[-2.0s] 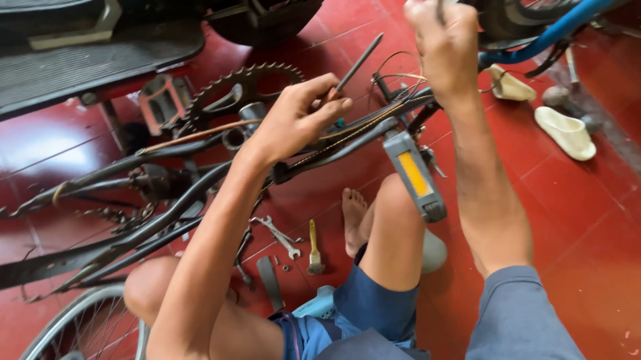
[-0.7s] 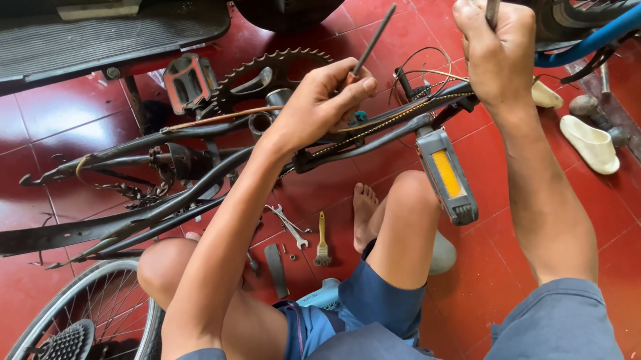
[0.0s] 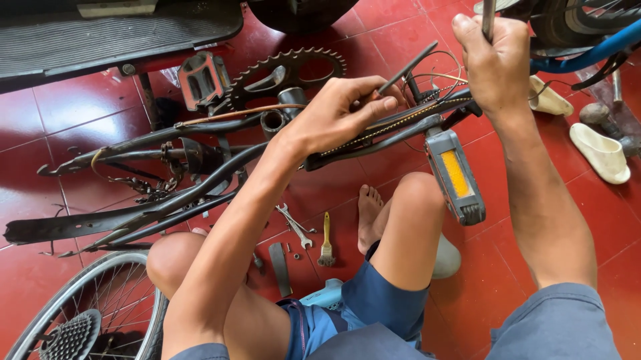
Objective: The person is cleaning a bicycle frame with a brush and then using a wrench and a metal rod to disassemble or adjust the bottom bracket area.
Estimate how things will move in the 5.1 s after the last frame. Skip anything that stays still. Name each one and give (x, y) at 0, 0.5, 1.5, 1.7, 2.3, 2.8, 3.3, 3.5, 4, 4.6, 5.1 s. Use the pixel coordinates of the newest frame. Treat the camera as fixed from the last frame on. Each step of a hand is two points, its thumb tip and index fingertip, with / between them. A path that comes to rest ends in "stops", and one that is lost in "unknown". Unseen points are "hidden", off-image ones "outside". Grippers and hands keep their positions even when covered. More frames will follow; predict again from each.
screwdriver with reddish-brown handle: (384, 89) (384, 81) (393, 86) (392, 83) (390, 81) (389, 90) (387, 80) (381, 72) (390, 80) stops
long silver offset ring wrench: (488, 25) (490, 33) (494, 34) (496, 34) (493, 34) (481, 34) (481, 35) (481, 35) (477, 35) (455, 33) (474, 25)
left hand: (396, 101)/(402, 107) (388, 92)/(410, 76) (394, 100)/(410, 76) (394, 96)/(412, 80) (391, 94)/(410, 78) (388, 104)/(369, 113) (390, 91)/(409, 76) (382, 84)/(405, 62) (391, 93)/(408, 83) stops
right hand: (459, 18)/(478, 65) (462, 28)/(483, 70) (465, 28)/(482, 72) (466, 29)/(484, 71) (464, 29)/(482, 71) (454, 26)/(474, 69) (448, 27)/(471, 73) (449, 30)/(475, 73) (446, 30)/(468, 71) (432, 31)/(464, 68) (445, 20)/(469, 65)

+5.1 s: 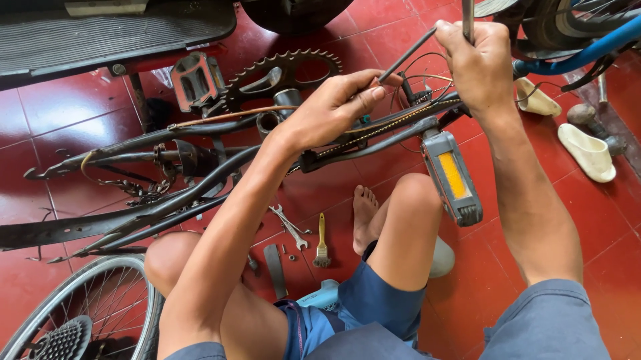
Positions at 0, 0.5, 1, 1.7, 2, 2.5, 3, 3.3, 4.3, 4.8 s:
long silver offset ring wrench: (468, 28) (455, 34) (456, 41) (460, 43) (461, 43) (469, 37) (450, 32) (440, 30) (473, 23) (475, 24)
left hand: (385, 90)/(403, 88) (390, 90)/(390, 98) (395, 94)/(400, 93) (389, 91)/(376, 109) (390, 95)/(368, 109) (383, 86)/(368, 101) (382, 89)/(364, 101) (382, 90)/(363, 103) (380, 80)/(364, 94) (385, 86)/(367, 100)
right hand: (439, 22)/(463, 67) (428, 31)/(452, 70) (431, 37)/(454, 75) (433, 40)/(448, 73) (434, 41)/(457, 75) (440, 31)/(460, 71) (443, 18)/(473, 53) (428, 33)/(457, 66) (444, 15)/(470, 68) (445, 15)/(473, 66)

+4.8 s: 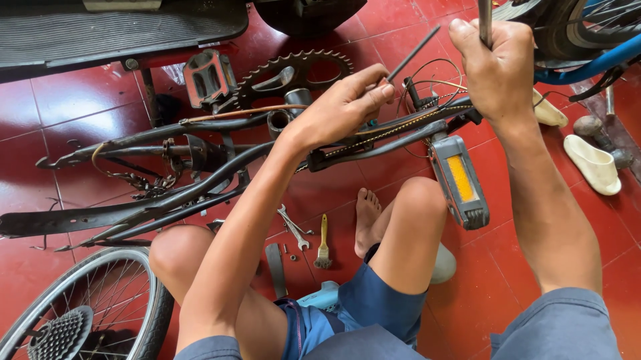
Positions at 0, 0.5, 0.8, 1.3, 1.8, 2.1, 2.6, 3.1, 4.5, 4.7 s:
screwdriver with reddish-brown handle: (391, 77) (398, 84) (394, 83) (390, 86) (310, 157) (269, 193) (248, 183) (311, 67) (212, 142) (211, 142)
long silver offset ring wrench: (486, 30) (492, 30) (498, 28) (433, 69) (458, 84) (416, 129) (414, 155) (423, 155) (414, 148) (415, 147)
left hand: (394, 88)/(376, 101) (398, 94)/(382, 107) (394, 95)/(374, 105) (393, 100)/(370, 107) (286, 46)/(308, 47) (251, 179)/(272, 179) (269, 183)/(278, 184) (339, 67)/(354, 77) (228, 121)/(244, 129) (230, 123)/(243, 131)
right hand: (456, 21)/(482, 72) (463, 24)/(487, 69) (466, 22)/(491, 68) (427, 73)/(438, 104) (422, 83)/(436, 123) (389, 129)/(405, 156) (392, 148)/(408, 172) (399, 149)/(415, 174) (393, 143)/(406, 166) (393, 143)/(406, 166)

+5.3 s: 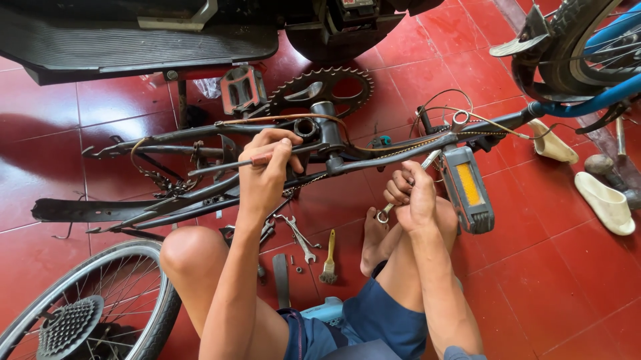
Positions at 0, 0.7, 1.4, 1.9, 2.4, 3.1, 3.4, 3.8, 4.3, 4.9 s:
screwdriver with reddish-brown handle: (248, 162) (245, 155) (246, 152) (249, 152) (256, 148) (234, 157) (251, 160) stops
long silver offset ring wrench: (424, 166) (421, 167) (597, 75) (211, 101) (164, 95) (200, 85) (211, 86) (205, 91) (213, 93) (210, 97)
left hand: (287, 141)/(302, 168) (283, 136)/(291, 154) (277, 132)/(301, 161) (271, 137)/(307, 163) (274, 136)/(309, 170) (265, 147)/(294, 177) (277, 149)/(302, 185) stops
right hand: (405, 160)/(415, 182) (402, 161)/(413, 183) (546, 62)/(579, 109) (200, 88)/(233, 76) (175, 82)/(196, 84) (215, 71)/(226, 71) (230, 67)/(241, 72) (223, 71)/(232, 77) (215, 71)/(237, 72) (214, 74)/(236, 75)

